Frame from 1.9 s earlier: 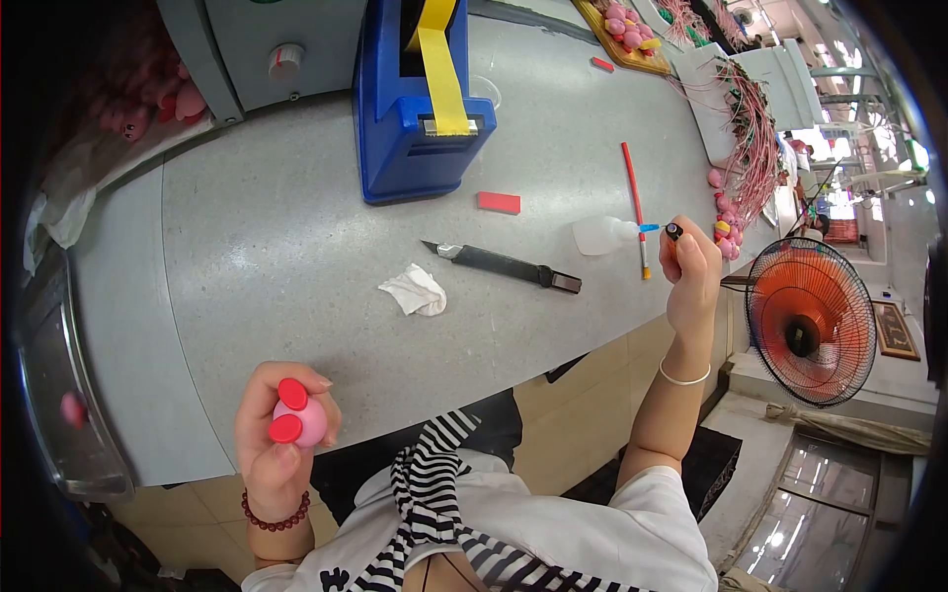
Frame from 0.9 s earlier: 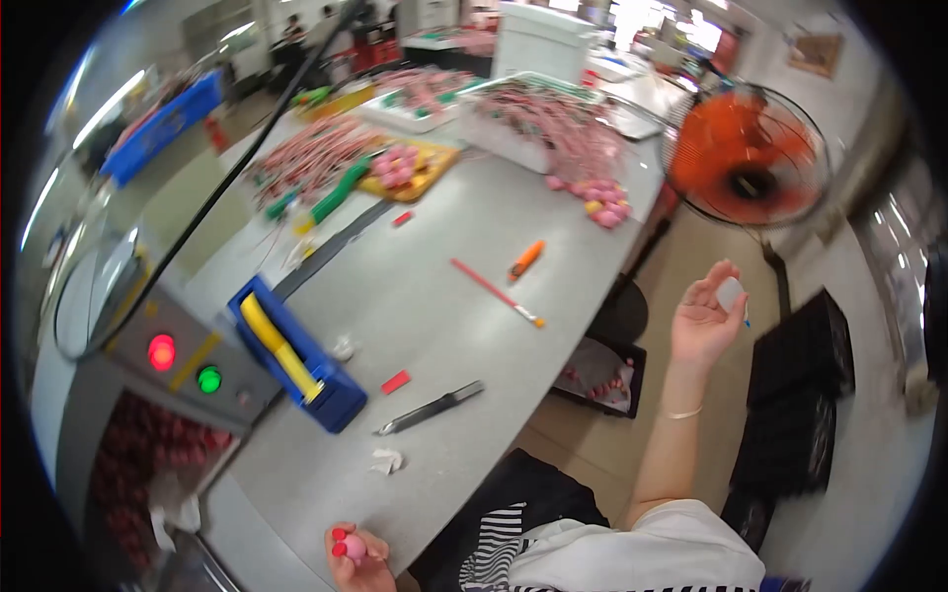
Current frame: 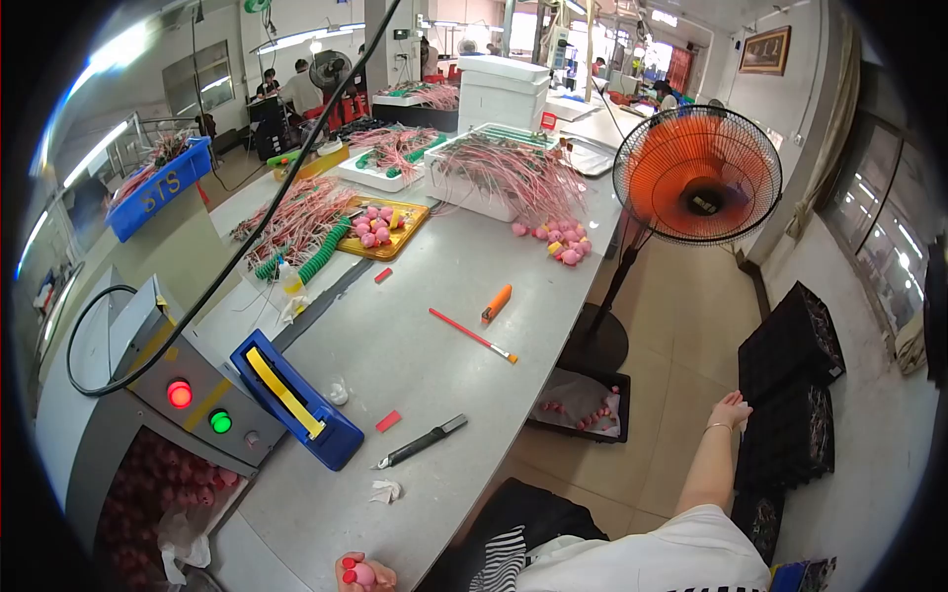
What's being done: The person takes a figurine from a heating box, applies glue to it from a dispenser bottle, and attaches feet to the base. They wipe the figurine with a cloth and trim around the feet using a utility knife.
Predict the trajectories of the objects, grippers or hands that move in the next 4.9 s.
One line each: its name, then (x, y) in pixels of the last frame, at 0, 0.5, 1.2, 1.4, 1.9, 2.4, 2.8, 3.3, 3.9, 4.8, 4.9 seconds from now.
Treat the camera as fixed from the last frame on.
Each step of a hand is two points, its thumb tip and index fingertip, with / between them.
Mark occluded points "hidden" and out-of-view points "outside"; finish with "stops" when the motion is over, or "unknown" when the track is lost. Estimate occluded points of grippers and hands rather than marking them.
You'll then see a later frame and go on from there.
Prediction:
pink figurine with red feet: (358, 573) (358, 569) (359, 546) (344, 540) (344, 534) (372, 543) (383, 538) (405, 538) (399, 542) stops
glue bottle with blue needle tip: (741, 407) (743, 388) (489, 379) (459, 386) (452, 392) (469, 391) (471, 394) (439, 446) (424, 458) (430, 448) (432, 446)
left hand: (357, 584)/(358, 554) (355, 583)/(356, 551) (373, 562)/(357, 538) (365, 554)/(348, 535) (361, 544)/(343, 531) (386, 545)/(367, 531) (400, 544)/(377, 521) (428, 534)/(400, 521) (424, 538)/(390, 528) (428, 545)/(379, 522) (428, 544)/(382, 525)
right hand: (752, 407)/(741, 397) (741, 373)/(734, 371) (475, 391)/(464, 384) (445, 397)/(437, 395) (441, 402)/(439, 400) (455, 405)/(444, 397) (455, 397)/(445, 393) (431, 460)/(412, 454) (427, 459)/(400, 448) (437, 448)/(408, 436) (438, 444)/(409, 434)

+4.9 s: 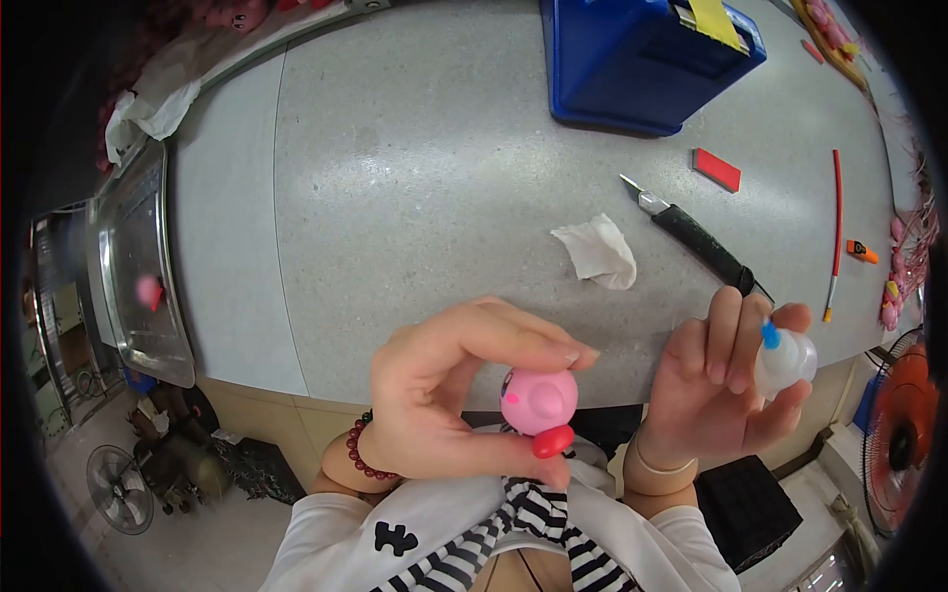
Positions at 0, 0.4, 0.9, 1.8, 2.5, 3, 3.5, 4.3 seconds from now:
pink figurine with red feet: (541, 406) (512, 381) (588, 459) (588, 430) (586, 418) (586, 420) (601, 446) (592, 436)
glue bottle with blue needle tip: (784, 361) (827, 278) (838, 311) stops
left hand: (573, 477)/(552, 364) (487, 440)/(537, 312) (579, 498)/(600, 378) (601, 515)/(616, 408) (595, 480)/(597, 386) (591, 474)/(596, 377) (618, 478)/(586, 345) (616, 518)/(661, 417)
right hand: (803, 393)/(797, 302) (825, 270)/(848, 257) (539, 490)/(598, 408) (573, 481)/(616, 401) (668, 429)/(566, 372) (640, 415)/(577, 374) (631, 472)/(601, 398) (622, 436)/(650, 386)

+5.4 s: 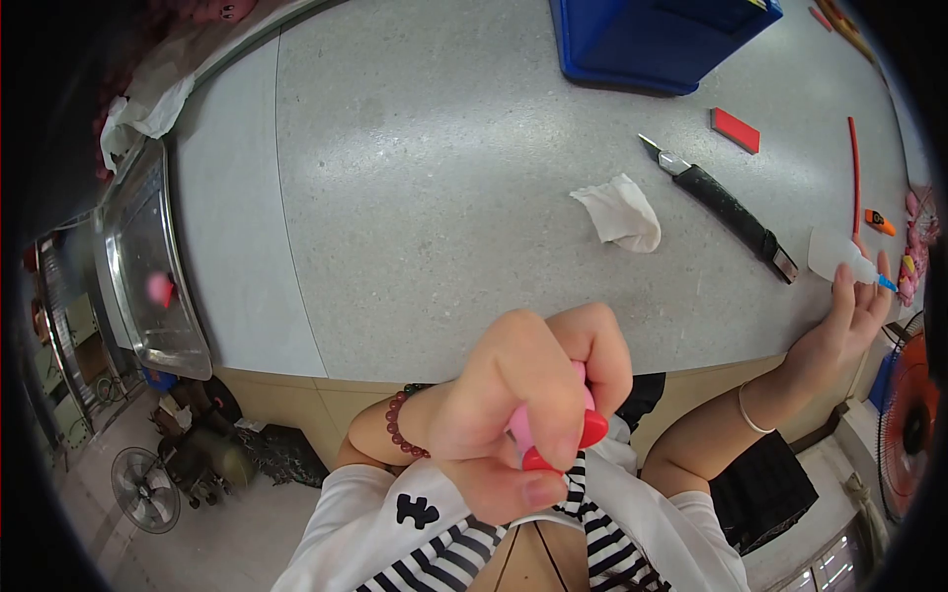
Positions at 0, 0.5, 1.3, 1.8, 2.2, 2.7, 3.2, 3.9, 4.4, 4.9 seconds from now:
pink figurine with red feet: (554, 422) (562, 404) (493, 403) (531, 398) (595, 389) (606, 400) (605, 401) (568, 408) (591, 365) (608, 395)
glue bottle with blue needle tip: (841, 259) (863, 325) (826, 346) (810, 359) (751, 331) (724, 325) (719, 335) (747, 305) (792, 334) (788, 334)
left hand: (557, 501)/(548, 441) (598, 483)/(564, 416) (524, 468)/(532, 438) (544, 480)/(556, 418) (632, 448)/(683, 326) (627, 494)/(628, 341) (631, 460)/(621, 391) (595, 478)/(602, 403) (608, 434)/(650, 351) (628, 486)/(626, 375)
right hand: (855, 269)/(875, 253) (880, 330)/(865, 275) (844, 386)/(820, 280) (829, 408)/(801, 299) (649, 439)/(709, 277) (621, 441)/(697, 269) (651, 387)/(668, 284) (744, 354)/(714, 206) (809, 372)/(781, 251) (786, 366)/(770, 258)

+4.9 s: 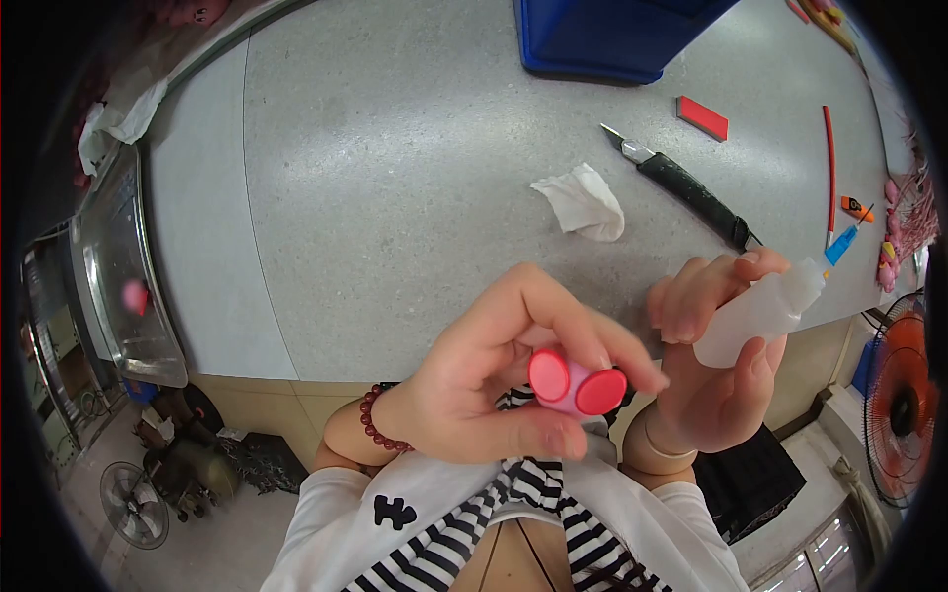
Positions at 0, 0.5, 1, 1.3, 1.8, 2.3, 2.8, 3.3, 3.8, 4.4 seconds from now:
pink figurine with red feet: (572, 385) (576, 413) (586, 420) (585, 424) (588, 430) (600, 422) (603, 421) (588, 425) stops
glue bottle with blue needle tip: (760, 315) (761, 317) (756, 321) (773, 354) (760, 363) (742, 380) (731, 380) (709, 386) (704, 385) (715, 410)
left hand: (599, 479)/(591, 364) (619, 474)/(624, 361) (621, 458)/(631, 377) (618, 440)/(624, 382) (613, 435)/(609, 391) (625, 417)/(620, 380) (626, 417)/(622, 379) (616, 423)/(606, 387) stops
right hand: (761, 349)/(740, 241) (764, 347)/(743, 243) (784, 365)/(765, 256) (806, 425)/(802, 328) (824, 404)/(781, 358) (822, 440)/(755, 380) (804, 433)/(744, 387) (790, 437)/(727, 385) (780, 448)/(720, 390) (768, 504)/(729, 423)

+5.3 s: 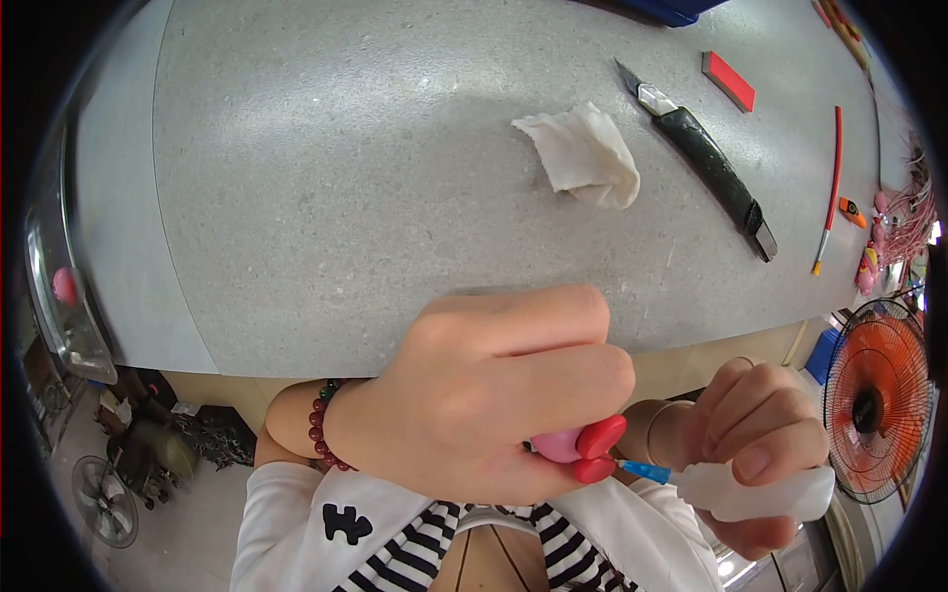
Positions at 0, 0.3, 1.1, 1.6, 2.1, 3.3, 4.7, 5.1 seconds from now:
pink figurine with red feet: (573, 444) (580, 434) (572, 411) (535, 404) (560, 417) (585, 391) (608, 426) (612, 392)
glue bottle with blue needle tip: (752, 491) (812, 486) (848, 235) (869, 236) stops
crumpled white cloth: (581, 154) (581, 154) (581, 154) (581, 154) (715, 278) (651, 424) (679, 448) (663, 434)
left hand: (600, 431)/(597, 402) (606, 425)/(603, 392) (594, 505)/(620, 379) (551, 500)/(572, 344) (533, 478)/(606, 350) (589, 446)/(616, 368) (592, 529)/(616, 380) (609, 503)/(621, 356)
right hand: (748, 573)/(738, 474) (817, 545)/(812, 475) (845, 225)/(860, 225) (848, 273)/(885, 287) (700, 267)/(747, 259) (619, 425)/(690, 418) (681, 442)/(745, 450) (638, 426)/(696, 459)

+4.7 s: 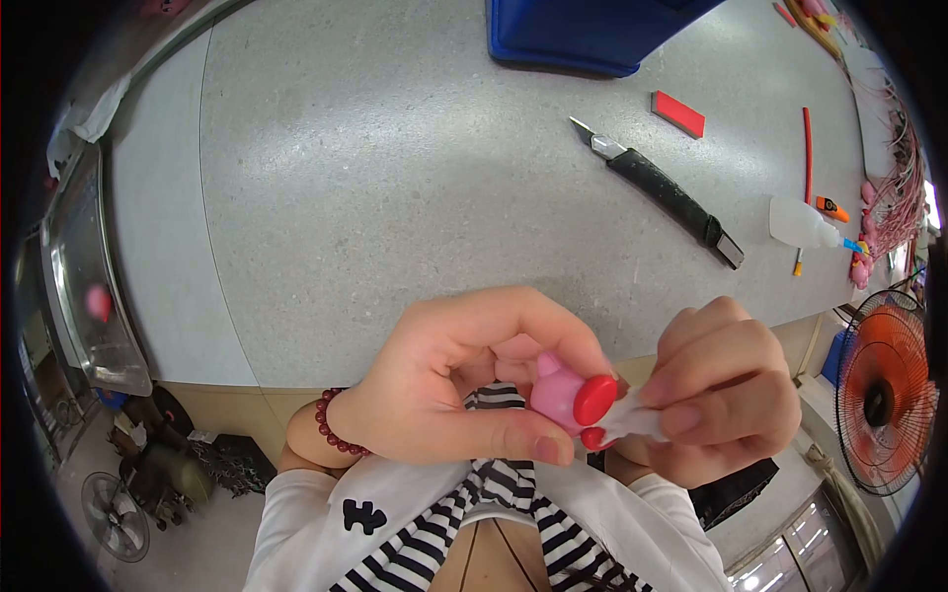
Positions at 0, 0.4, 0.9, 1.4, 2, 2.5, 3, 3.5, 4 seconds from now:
pink figurine with red feet: (569, 400) (573, 376) (559, 391) (551, 370) (542, 385) (546, 391) stops
crumpled white cloth: (631, 419) (616, 407) (633, 213) stops
black utility knife: (662, 189) (662, 189) (662, 189) (668, 188) (683, 346) (657, 401) (621, 398) stops
left hand: (561, 482)/(575, 367) (576, 463)/(580, 350) (561, 478)/(573, 332) (564, 468)/(550, 334) (564, 477)/(559, 341) (582, 458)/(560, 341) (578, 461)/(568, 343) stops
right hand: (638, 418)/(683, 415) (599, 405)/(640, 422) (643, 238)/(668, 196) (678, 199)/(694, 178) (643, 396)/(687, 285) (628, 399)/(654, 374) (592, 412)/(626, 377) stops

